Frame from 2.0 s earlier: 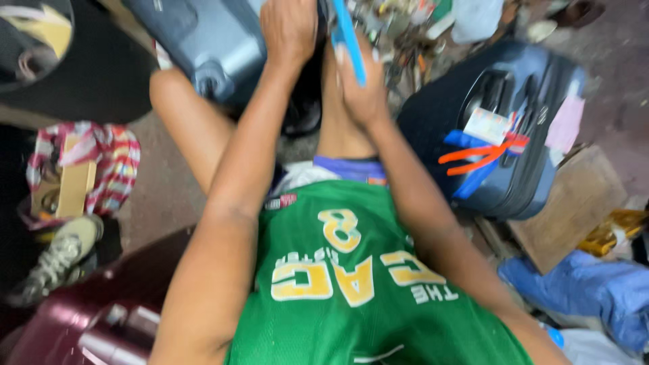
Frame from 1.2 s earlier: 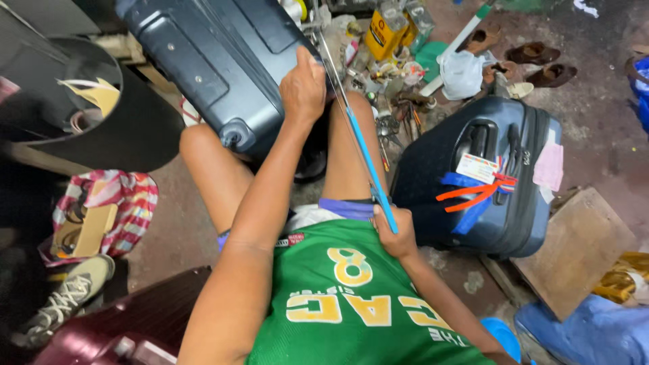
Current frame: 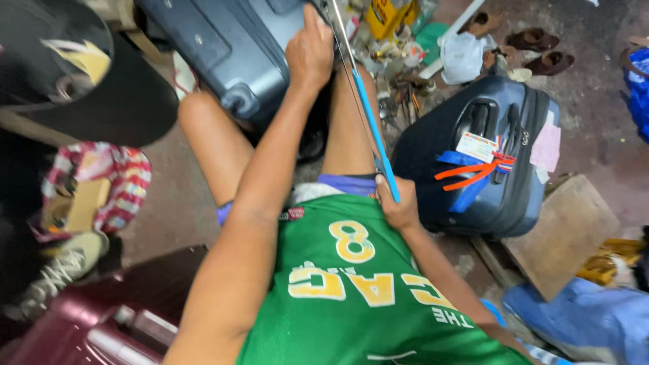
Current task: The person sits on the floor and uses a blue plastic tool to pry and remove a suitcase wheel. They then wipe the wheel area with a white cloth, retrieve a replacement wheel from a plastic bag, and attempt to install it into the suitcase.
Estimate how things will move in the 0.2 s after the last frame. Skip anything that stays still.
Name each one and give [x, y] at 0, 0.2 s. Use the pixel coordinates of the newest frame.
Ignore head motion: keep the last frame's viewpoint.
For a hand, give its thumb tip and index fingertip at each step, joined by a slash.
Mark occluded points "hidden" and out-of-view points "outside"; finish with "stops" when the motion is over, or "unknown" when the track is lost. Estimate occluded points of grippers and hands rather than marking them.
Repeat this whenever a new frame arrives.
blue hacksaw: [365, 106] [344, 21]
gray-blue hard-shell suitcase: [233, 46] [218, 30]
right hand: [375, 166]/[377, 183] [349, 78]/[355, 98]

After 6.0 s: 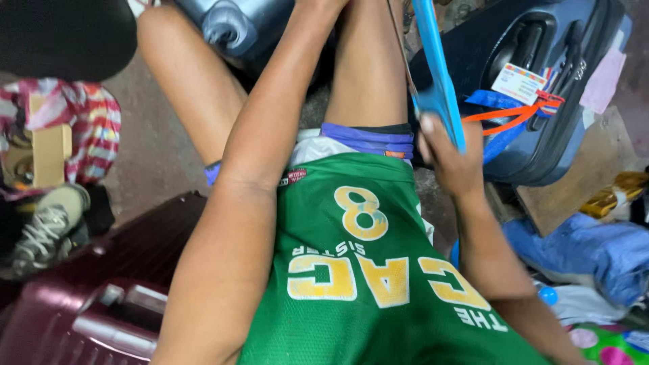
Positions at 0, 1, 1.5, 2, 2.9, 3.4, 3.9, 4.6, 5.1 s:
blue hacksaw: [431, 46] [410, 61] [401, 46] outside outside outside [360, 2] outside outside
gray-blue hard-shell suitcase: hidden hidden hidden outside outside outside [231, 5] [228, 1] outside
right hand: [422, 104]/[424, 130] [417, 127]/[416, 146] [402, 110]/[404, 132] [393, 69]/[393, 82] [348, 34]/[348, 50] [346, 55]/[349, 72] [373, 89]/[363, 93] [341, 10]/[342, 34] [354, 20]/[361, 49]

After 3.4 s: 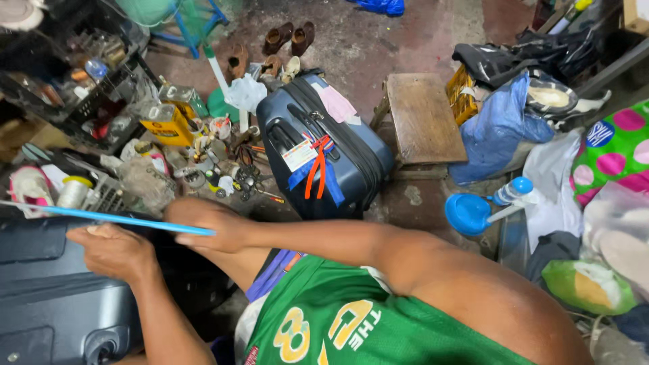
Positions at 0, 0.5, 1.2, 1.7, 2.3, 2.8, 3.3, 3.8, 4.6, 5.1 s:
blue hacksaw: [107, 217] [144, 227] [85, 220] [84, 193] [38, 156] [91, 167] [155, 178] [256, 149] [227, 157] [260, 168]
gray-blue hard-shell suitcase: [61, 299] [83, 303] [76, 307] outside outside outside [20, 309] [35, 288] outside outside
worn black suitcase wheel: hidden hidden hidden hidden hidden hidden hidden hidden [34, 233] [12, 221]
left hand: [94, 232]/[95, 238] [97, 241]/[95, 243] [98, 233]/[97, 239] [70, 193]/[62, 198] [57, 175]/[44, 181] [74, 179]/[50, 181] [82, 183]/[78, 188] [89, 179]/[94, 185] [41, 219]/[25, 236] [24, 214]/[9, 220]
right hand: [175, 252]/[195, 249] [210, 251]/[215, 251] [133, 248]/[158, 247] [146, 244]/[174, 245] [78, 210]/[125, 214] [102, 217]/[139, 223] [166, 225]/[183, 230] [282, 211]/[291, 218] [228, 174]/[244, 182] [253, 186]/[268, 185]

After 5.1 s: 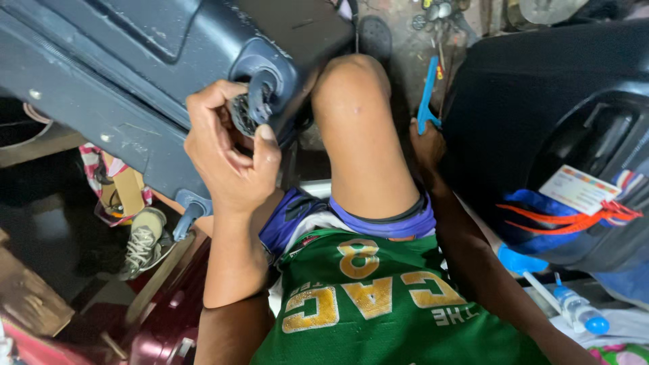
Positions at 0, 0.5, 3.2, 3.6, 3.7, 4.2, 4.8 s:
blue hacksaw: [430, 86] [432, 67] [415, 58] stops
gray-blue hard-shell suitcase: [162, 71] [155, 81] [282, 33] [228, 3] [203, 8] [159, 85] [149, 97]
red and yellow screwdriver: [446, 257] [446, 257] hidden [425, 70] [416, 59] [369, 96] [313, 61]
worn black suitcase wheel: [243, 114] [256, 126] hidden [255, 90] [249, 97] [246, 123] [235, 132]
left hand: [264, 121]/[237, 97] [285, 124]/[247, 110] [277, 91]/[265, 95] [267, 96]/[255, 91] [257, 96]/[251, 87] [246, 127]/[246, 107] [239, 140]/[241, 120]
right hand: [411, 118]/[421, 128] [406, 103]/[413, 98] unknown

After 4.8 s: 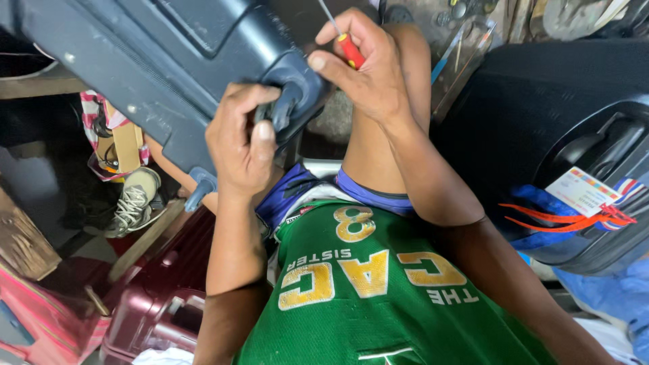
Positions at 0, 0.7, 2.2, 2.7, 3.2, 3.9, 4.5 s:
gray-blue hard-shell suitcase: [172, 66] [177, 61] [146, 135] [142, 149] [150, 145] [146, 141] [186, 121]
red and yellow screwdriver: [344, 41] [336, 128] [305, 137] hidden hidden [323, 124] [345, 163]
worn black suitcase wheel: [262, 115] [255, 116] [258, 138] [263, 137] [260, 137] [229, 141] [318, 178]
left hand: [266, 125]/[267, 101] [264, 128]/[258, 100] [282, 152]/[260, 129] [280, 149]/[257, 122] [279, 141]/[262, 121] [236, 159]/[227, 127] [341, 200]/[308, 158]
right hand: [316, 62]/[326, 51] [338, 129]/[320, 112] [348, 139]/[310, 134] [290, 159]/[275, 116] [296, 146]/[285, 127] [305, 139]/[290, 110] [336, 166]/[327, 160]

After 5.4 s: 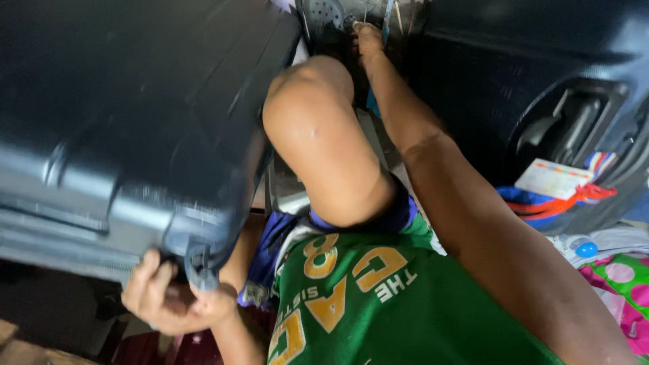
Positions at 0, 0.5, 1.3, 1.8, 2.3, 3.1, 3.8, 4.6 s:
gray-blue hard-shell suitcase: [127, 132] [145, 159] [58, 199] [114, 218] [64, 154] [194, 168] stops
left hand: [194, 285]/[166, 267] [143, 314]/[151, 302] [175, 258]/[143, 253] [202, 291]/[155, 302] [208, 306]/[164, 318] [100, 316]/[64, 331] [158, 265]/[137, 272] [142, 270]/[157, 260]

